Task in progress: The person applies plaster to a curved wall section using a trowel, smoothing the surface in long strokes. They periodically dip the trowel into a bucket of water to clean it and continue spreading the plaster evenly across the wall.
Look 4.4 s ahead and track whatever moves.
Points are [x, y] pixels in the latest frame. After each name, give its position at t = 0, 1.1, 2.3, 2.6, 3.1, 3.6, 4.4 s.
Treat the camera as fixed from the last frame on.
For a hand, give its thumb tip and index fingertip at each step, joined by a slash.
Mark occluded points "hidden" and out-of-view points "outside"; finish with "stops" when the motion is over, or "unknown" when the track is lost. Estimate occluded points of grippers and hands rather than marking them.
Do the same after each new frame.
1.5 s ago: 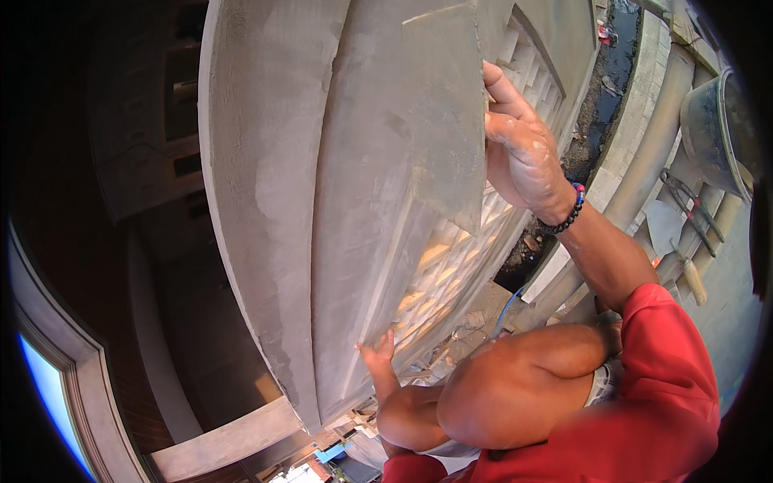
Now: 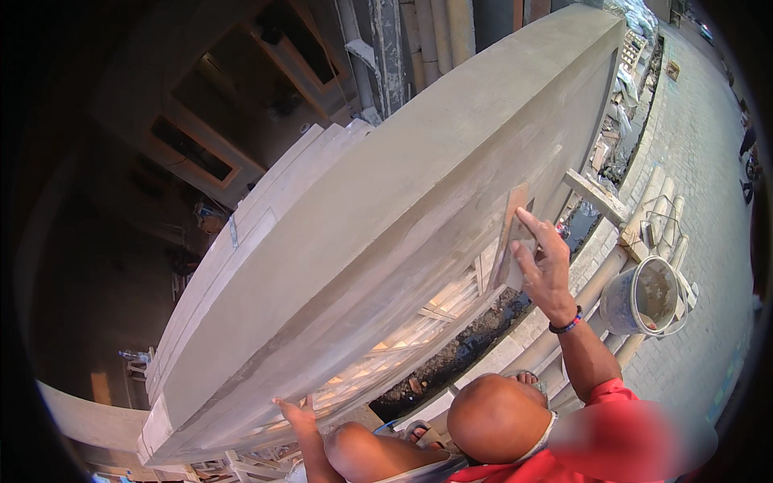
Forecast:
steel plastering trowel: [510, 235] [593, 73] [491, 287] [442, 230] [458, 208] [338, 355] [454, 343]
left hand: [272, 399]/[278, 399] [294, 397]/[275, 394] outside outside outside outside outside
right hand: [519, 249]/[521, 210] [600, 70]/[588, 43] [490, 307]/[509, 263] [444, 252]/[442, 210] [455, 230]/[449, 188] [355, 379]/[358, 321] [457, 327]/[476, 307]

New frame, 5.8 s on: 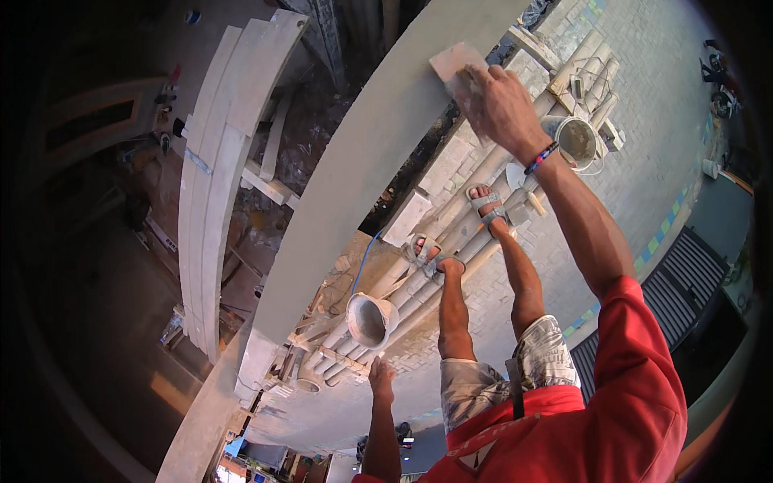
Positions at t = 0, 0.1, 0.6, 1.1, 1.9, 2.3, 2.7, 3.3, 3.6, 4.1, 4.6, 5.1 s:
steel plastering trowel: [465, 82] [498, 65] [513, 104] [455, 142] [406, 160] [536, 41] [503, 109] [427, 124] [342, 316] [628, 244] [602, 210] [598, 163]
left hand: [382, 361]/[378, 355] [383, 362]/[379, 358] [376, 359]/[373, 356] [382, 360]/[378, 356] [381, 354]/[379, 350] [387, 360]/[383, 356] [388, 358]/[383, 355] [401, 360]/[397, 355] [383, 356]/[379, 349] [373, 347]/[374, 339] [401, 350]/[391, 345] [458, 363]/[464, 360]
right hand: [459, 105]/[463, 83] [485, 73]/[489, 52] [514, 110]/[519, 86] [466, 133]/[468, 115] [434, 170]/[422, 143] [546, 39]/[548, 27] [507, 100]/[507, 82] [428, 142]/[423, 122] [362, 326]/[350, 312] [628, 240]/[631, 228] [606, 205]/[599, 202] [601, 159]/[586, 148]

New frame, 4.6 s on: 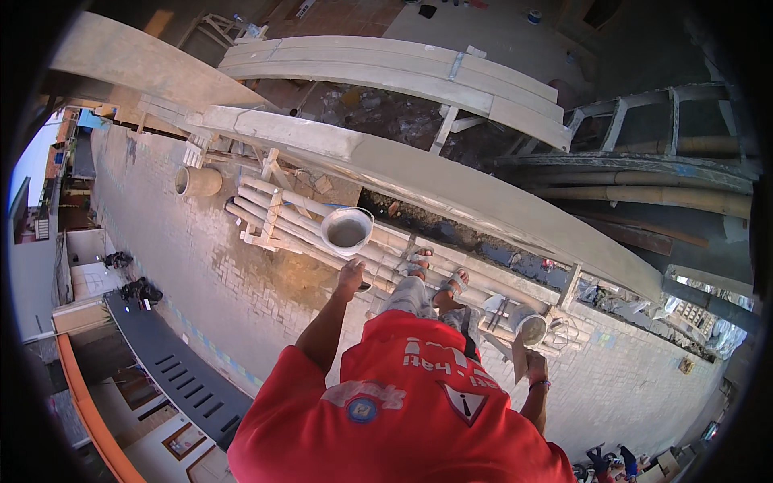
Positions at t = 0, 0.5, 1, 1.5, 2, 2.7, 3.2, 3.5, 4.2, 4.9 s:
steel plastering trowel: [521, 357] [552, 333] [545, 332] [531, 343] [501, 320] [478, 291] [468, 280] [478, 292] [496, 319] [472, 297]
white bucket with plaster residue: [347, 231] [347, 231] [347, 231] [347, 231] [352, 241] [294, 227] [285, 227] stops
bent metal rod clamp: hidden hidden hidden hidden [397, 261] [397, 261] [397, 261] [395, 268] [391, 271] [225, 161]
left hand: [364, 270]/[362, 260] [367, 320]/[367, 325] [357, 331]/[358, 334] [346, 289]/[349, 291] [350, 261]/[336, 268] [296, 249]/[300, 251] [308, 249]/[311, 253] [396, 267]/[395, 264] [397, 271]/[397, 268] [233, 150]/[234, 151]
right hand: [526, 356]/[523, 354] [557, 332]/[555, 324] [549, 331]/[546, 325] [536, 339]/[536, 335] [502, 318]/[502, 303] [473, 287]/[483, 282] [462, 274]/[473, 268] [475, 288]/[485, 282] [493, 315]/[489, 314] [470, 294]/[468, 300]

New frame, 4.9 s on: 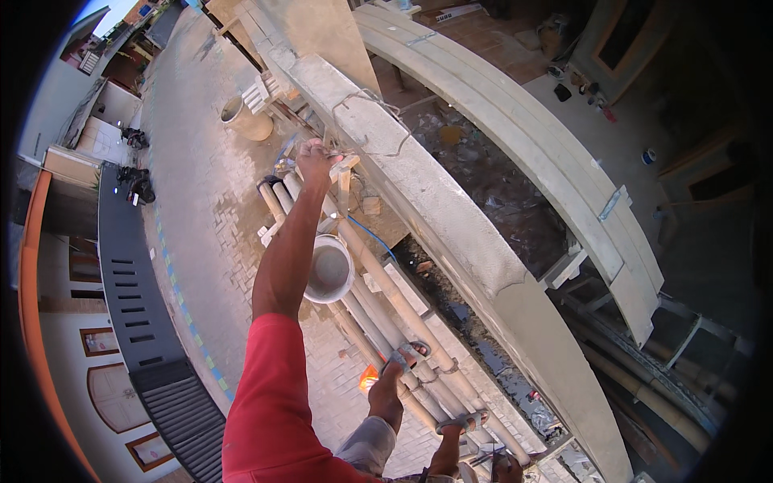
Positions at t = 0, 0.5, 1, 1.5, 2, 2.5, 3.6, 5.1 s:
steel plastering trowel: [496, 465] [479, 477] outside outside [490, 470] [499, 464] [451, 456] [467, 443]
bucket of murky water with a blue label: [505, 476] [505, 476] [505, 476] [505, 476] [505, 476] [505, 479] [472, 470] [471, 434]
bent metal rod clamp: [302, 155] [351, 136] [358, 143] hidden hidden hidden hidden hidden
left hand: [322, 141]/[323, 142] [339, 139]/[325, 140] [510, 238]/[499, 211] [478, 197]/[463, 173] [495, 179]/[478, 160] [491, 171]/[482, 153] [510, 236]/[514, 219] [529, 209]/[529, 197]
right hand: [497, 462]/[492, 465] [480, 473]/[489, 466] outside/[488, 476] outside [487, 472]/[490, 474] [493, 466]/[497, 470] [443, 464]/[455, 465] [467, 448]/[471, 451]

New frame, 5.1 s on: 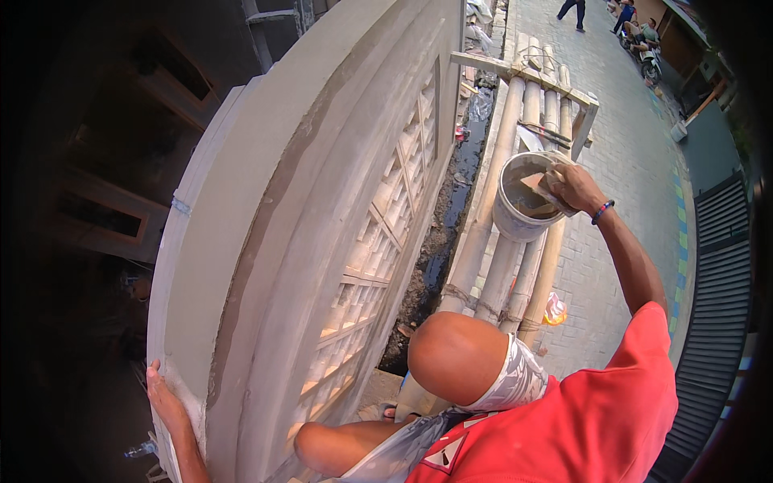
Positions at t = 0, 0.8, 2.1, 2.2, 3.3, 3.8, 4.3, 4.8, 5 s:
steel plastering trowel: [546, 191] [546, 170] [365, 157] [368, 142] [317, 185] [317, 233] [324, 230] [314, 207] [278, 211]
right hand: [553, 185]/[552, 173] [548, 165]/[551, 142] [372, 159]/[368, 121] [374, 156]/[371, 116] [334, 206]/[320, 167] [345, 243]/[322, 208] [342, 249]/[322, 212] [335, 230]/[315, 188] [299, 240]/[272, 194]

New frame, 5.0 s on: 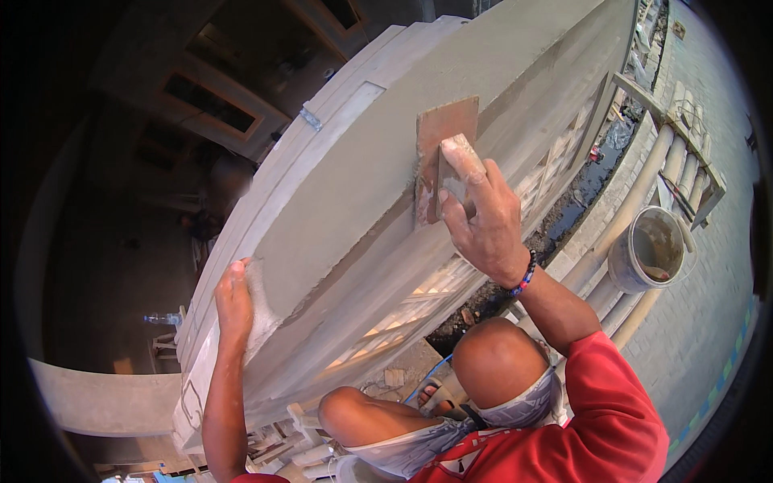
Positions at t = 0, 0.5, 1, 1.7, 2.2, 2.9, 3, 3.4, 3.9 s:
steel plastering trowel: [446, 163] [424, 198] [406, 237] [392, 212] [359, 235] [361, 294] [328, 271] [498, 281] [653, 246]
left hand: [235, 263]/[246, 262] [236, 260]/[248, 260] [236, 261]/[249, 260] [240, 260]/[247, 259] [242, 254]/[249, 253] [246, 252]/[248, 248] [246, 252]/[249, 248] [242, 251]/[244, 244] [224, 260]/[236, 253]
right hand: [452, 199]/[449, 144] [434, 236]/[421, 196] [425, 267]/[404, 236] [403, 249]/[386, 203] [377, 273]/[350, 240] [375, 315]/[342, 299] [354, 308]/[314, 286] [510, 296]/[509, 256] [655, 235]/[656, 231]

